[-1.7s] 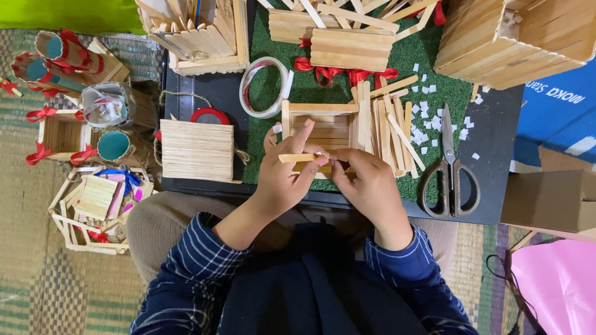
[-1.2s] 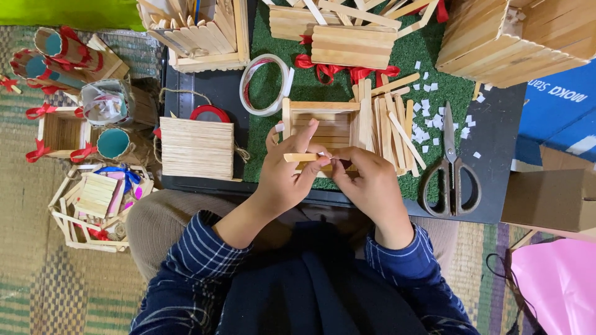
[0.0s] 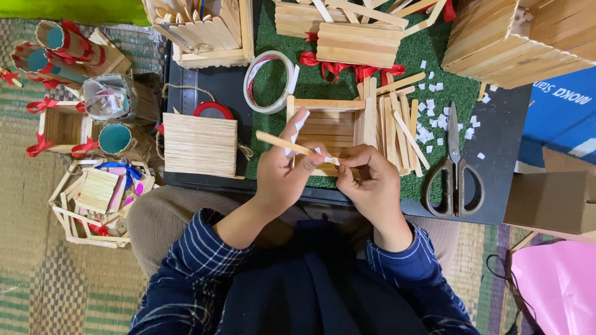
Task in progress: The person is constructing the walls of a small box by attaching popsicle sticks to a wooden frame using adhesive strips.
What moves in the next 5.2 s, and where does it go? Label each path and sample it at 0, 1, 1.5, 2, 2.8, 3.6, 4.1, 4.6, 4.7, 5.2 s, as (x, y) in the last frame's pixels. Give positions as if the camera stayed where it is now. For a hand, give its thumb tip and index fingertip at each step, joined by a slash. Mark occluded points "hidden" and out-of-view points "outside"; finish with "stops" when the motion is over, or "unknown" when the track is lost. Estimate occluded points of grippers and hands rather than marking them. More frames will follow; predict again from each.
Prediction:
wooden popsicle stick: (297, 148) (296, 150) (298, 150) (309, 155) (310, 154) (299, 152) (299, 144) (307, 157) (308, 163) (348, 115)
left hand: (323, 157)/(303, 110) (325, 158)/(302, 111) (323, 154)/(301, 111) (332, 155)/(313, 114) (332, 154)/(316, 116) (317, 155)/(303, 112) (318, 153)/(296, 104) (332, 164)/(315, 116) (336, 170)/(324, 126) (299, 106)/(269, 59)
right hand: (342, 163)/(342, 163) (340, 166)/(339, 167) (338, 160)/(333, 159) (335, 162)/(333, 158) (336, 160)/(333, 158) (354, 157)/(348, 157) (450, 117)/(455, 120) (345, 161)/(340, 157) (342, 169)/(340, 164) (374, 144)/(377, 139)

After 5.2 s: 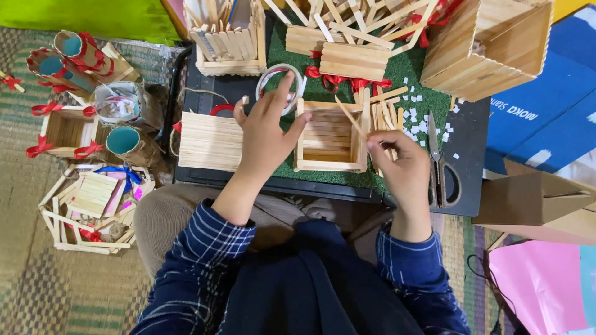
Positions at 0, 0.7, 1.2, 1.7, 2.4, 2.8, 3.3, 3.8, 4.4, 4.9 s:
wooden popsicle stick: (351, 118) (333, 100) (334, 101) (335, 104) (335, 105) (337, 105) (342, 105) (347, 109) stops
left hand: (310, 112)/(291, 73) (307, 119)/(301, 76) (305, 112)/(295, 71) (307, 114)/(297, 70) (311, 113)/(313, 73) (316, 111)/(325, 76) (314, 110)/(322, 79) (322, 115)/(321, 77) (308, 120)/(299, 69) (327, 149)/(314, 81)
right hand: (368, 146)/(370, 141) (361, 112)/(359, 109) (363, 112)/(362, 109) (361, 113)/(359, 110) (361, 112)/(359, 110) (364, 111)/(359, 107) (392, 119)/(374, 113) (389, 144)/(400, 136) (406, 139)/(408, 138) (319, 158)/(321, 150)

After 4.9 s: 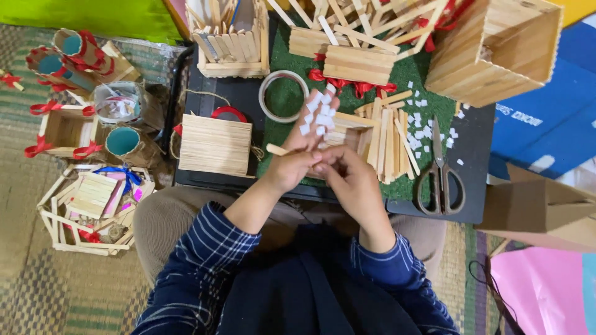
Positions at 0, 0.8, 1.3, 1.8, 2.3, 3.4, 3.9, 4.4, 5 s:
wooden popsicle stick: (298, 157) (318, 169) (303, 160) (321, 163) (326, 165) (331, 169) (331, 169) (323, 161) (306, 159)
left hand: (326, 158)/(314, 88) (339, 171)/(356, 122) (306, 151)/(295, 95) (326, 149)/(326, 104) (344, 168)/(351, 143) (350, 158)/(359, 150) (350, 162)/(359, 157) (338, 162)/(335, 127) (319, 156)/(313, 98)
right hand: (317, 165)/(320, 157) (352, 153)/(352, 150) (388, 156)/(381, 156) (364, 162)/(385, 145) (370, 158)/(389, 147) (365, 149)/(368, 148) (363, 152)/(366, 147) (358, 153)/(357, 150) (357, 159)/(350, 153)

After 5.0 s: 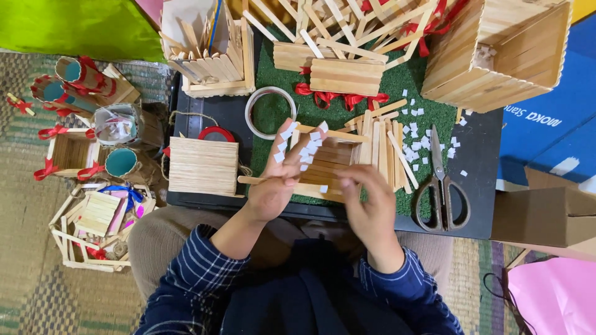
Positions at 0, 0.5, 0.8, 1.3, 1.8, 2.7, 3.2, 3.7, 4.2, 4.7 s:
wooden popsicle stick: (283, 184) (309, 206) (307, 226) (303, 236) (308, 247) (323, 167) (311, 163) (312, 169) (328, 193) (317, 175)
left hand: (298, 180)/(289, 116) (322, 208)/(340, 174) (324, 208)/(343, 192) (325, 217)/(331, 206) (330, 199)/(348, 170) (307, 176)/(280, 120) (289, 164)/(263, 118) (291, 172)/(264, 128) (316, 209)/(299, 179) (290, 177)/(264, 134)
right hand: (345, 177)/(336, 172) (345, 170)/(344, 171) (346, 174)/(348, 180) (349, 195)/(352, 195) (302, 241)/(301, 253) (373, 171)/(399, 159) (368, 168)/(369, 164) (361, 169)/(362, 171) (361, 170)/(365, 175) (365, 174)/(379, 177)

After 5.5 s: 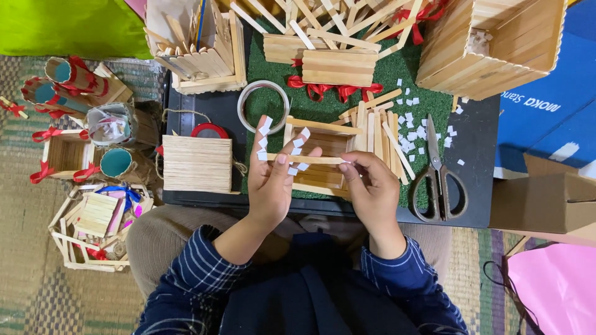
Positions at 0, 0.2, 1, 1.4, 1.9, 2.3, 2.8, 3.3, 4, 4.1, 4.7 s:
wooden popsicle stick: (304, 159) (302, 157) (290, 166) (288, 159) (287, 155) stops
left hand: (284, 154)/(262, 115) (283, 155)/(260, 116) (311, 174)/(258, 124) (305, 165)/(269, 113) (304, 163)/(270, 114) (305, 163)/(272, 114) stops
right hand: (343, 162)/(341, 156) (348, 165)/(344, 155) (332, 176)/(332, 166) (338, 178)/(332, 172) (333, 178)/(326, 174) (334, 180)/(327, 175) (334, 179)/(326, 175) (335, 176)/(327, 174) (333, 174)/(325, 173) (333, 173)/(326, 174) (394, 148)/(388, 150)

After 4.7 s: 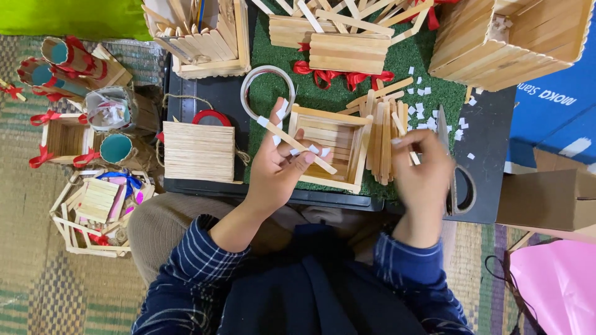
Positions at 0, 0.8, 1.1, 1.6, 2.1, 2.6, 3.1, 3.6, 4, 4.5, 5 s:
wooden popsicle stick: (297, 145) (328, 165) (349, 184) (339, 216) (306, 157) (295, 150) (299, 154) (297, 149) (310, 156) stops
left hand: (313, 155)/(282, 101) (331, 179)/(336, 133) (334, 198)/(356, 172) (333, 229)/(360, 207) (332, 178)/(301, 120) (316, 161)/(289, 112) (318, 163)/(293, 120) (317, 158)/(296, 116) (322, 160)/(310, 126) stops
right hand: (404, 142)/(398, 144) (446, 130)/(446, 117) (373, 175)/(361, 157) (368, 204)/(363, 198) (350, 175)/(353, 172) (343, 168)/(337, 164) (341, 168)/(338, 166) (340, 165)/(335, 162) (336, 163)/(333, 159) (338, 165)/(333, 162) (348, 161)/(343, 161)

